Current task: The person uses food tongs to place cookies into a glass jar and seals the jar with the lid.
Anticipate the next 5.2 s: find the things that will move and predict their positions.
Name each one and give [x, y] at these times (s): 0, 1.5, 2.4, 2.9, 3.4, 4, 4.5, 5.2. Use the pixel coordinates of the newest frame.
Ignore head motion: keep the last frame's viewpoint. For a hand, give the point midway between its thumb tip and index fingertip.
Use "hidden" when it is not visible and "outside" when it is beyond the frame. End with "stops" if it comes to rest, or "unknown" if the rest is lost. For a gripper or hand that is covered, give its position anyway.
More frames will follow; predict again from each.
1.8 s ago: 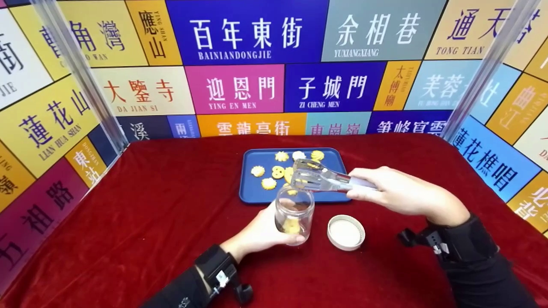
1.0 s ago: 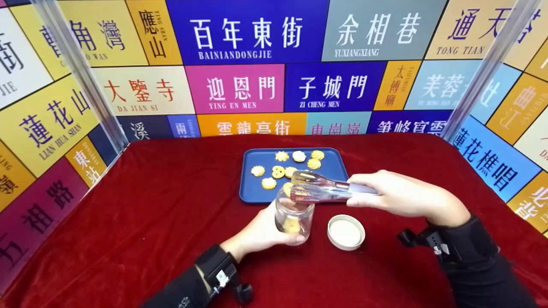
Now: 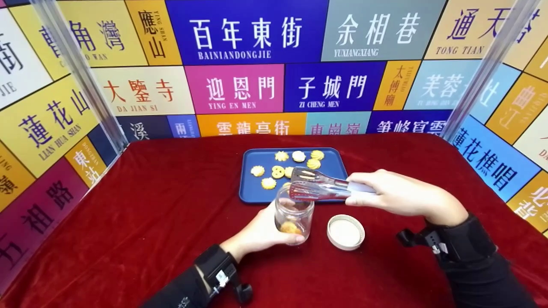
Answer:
metal food tongs: [331, 188] [332, 179] [332, 182] [333, 181] [337, 174] [343, 159] [340, 164] [328, 188]
small yellow cookie: hidden [304, 175] [312, 174] [313, 173] [316, 166] [317, 151] [311, 155] [294, 182]
right hand: [350, 195] [343, 184] [345, 191] [348, 189] [355, 181] [359, 167] [359, 171] [349, 193]

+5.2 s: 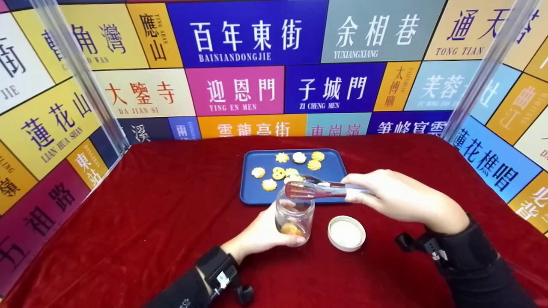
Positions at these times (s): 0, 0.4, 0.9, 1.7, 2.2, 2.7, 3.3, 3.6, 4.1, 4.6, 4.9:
metal food tongs: [329, 189] [327, 192] [327, 191] [334, 170] [331, 169] [320, 191] [320, 191] [332, 189] [330, 189] [334, 186] [338, 175]
small yellow cookie: [295, 183] [294, 186] [295, 228] stops
small yellow cookie: [292, 193] [292, 193] [292, 193] [292, 193] [292, 193] [292, 193] [299, 185] [312, 183] [311, 183] [316, 180] [319, 169]
right hand: [350, 195] [350, 198] [350, 196] [350, 175] [347, 177] [335, 198] [335, 196] [346, 192] [344, 194] [349, 189] [356, 182]

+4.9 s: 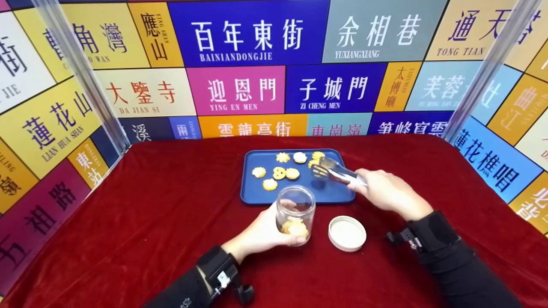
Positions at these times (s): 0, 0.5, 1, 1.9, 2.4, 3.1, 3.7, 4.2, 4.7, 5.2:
metal food tongs: [339, 175] [340, 167] [336, 171] [330, 184] [330, 187] [333, 180] [341, 170] [320, 186] [304, 183] [294, 182]
small yellow cookie: [319, 169] [314, 160] [306, 164] [297, 182] [296, 187] [287, 223] stops
right hand: [357, 182] [356, 175] [352, 175] [348, 186] [347, 191] [350, 184] [356, 175] [337, 191] [319, 187] [313, 184]

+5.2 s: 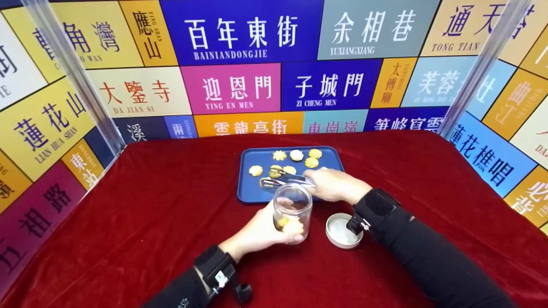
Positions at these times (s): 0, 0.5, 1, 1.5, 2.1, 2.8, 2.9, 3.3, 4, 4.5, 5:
metal food tongs: [291, 180] [289, 180] [299, 182] [312, 180] [328, 163] [331, 166] [330, 169] [330, 183] stops
small yellow cookie: [266, 182] [268, 180] [277, 179] [289, 174] [300, 155] [293, 163] [292, 169] [291, 188] [291, 190] [297, 223] [297, 223]
right hand: [309, 182] [306, 182] [312, 187] [327, 184] [344, 167] [348, 169] [347, 173] [348, 185] stops

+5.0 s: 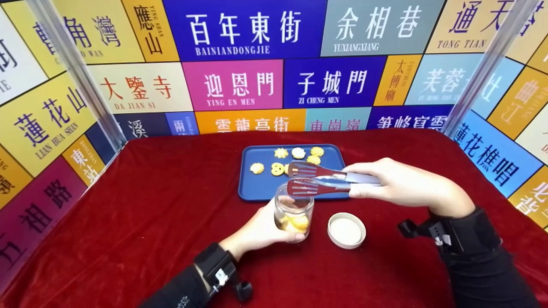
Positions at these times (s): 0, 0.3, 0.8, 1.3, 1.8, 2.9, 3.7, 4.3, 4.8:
metal food tongs: [331, 181] [337, 166] [344, 160] [349, 164] [344, 162] [336, 164] [341, 173] stops
small yellow cookie: [313, 160] [313, 160] [313, 160] [313, 160] [313, 160] [315, 161] [322, 168] stops
right hand: [348, 184] [353, 170] [360, 166] [365, 170] [357, 166] [348, 168] [353, 179] stops

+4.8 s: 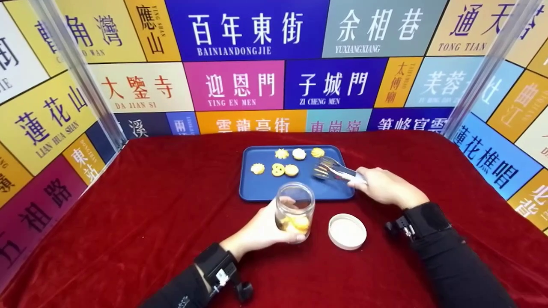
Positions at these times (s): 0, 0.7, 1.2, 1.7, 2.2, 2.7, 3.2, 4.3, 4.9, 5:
metal food tongs: [342, 172] [346, 161] [346, 154] [342, 159] [334, 172] [330, 185] [330, 186] [331, 185] [341, 167] [342, 167]
small yellow cookie: [322, 169] [323, 157] [320, 149] [312, 153] [301, 172] [297, 187] [298, 187] [293, 221] stops
right hand: [358, 180] [363, 169] [364, 164] [360, 166] [353, 179] [352, 193] [353, 195] [352, 194] [359, 176] [359, 175]

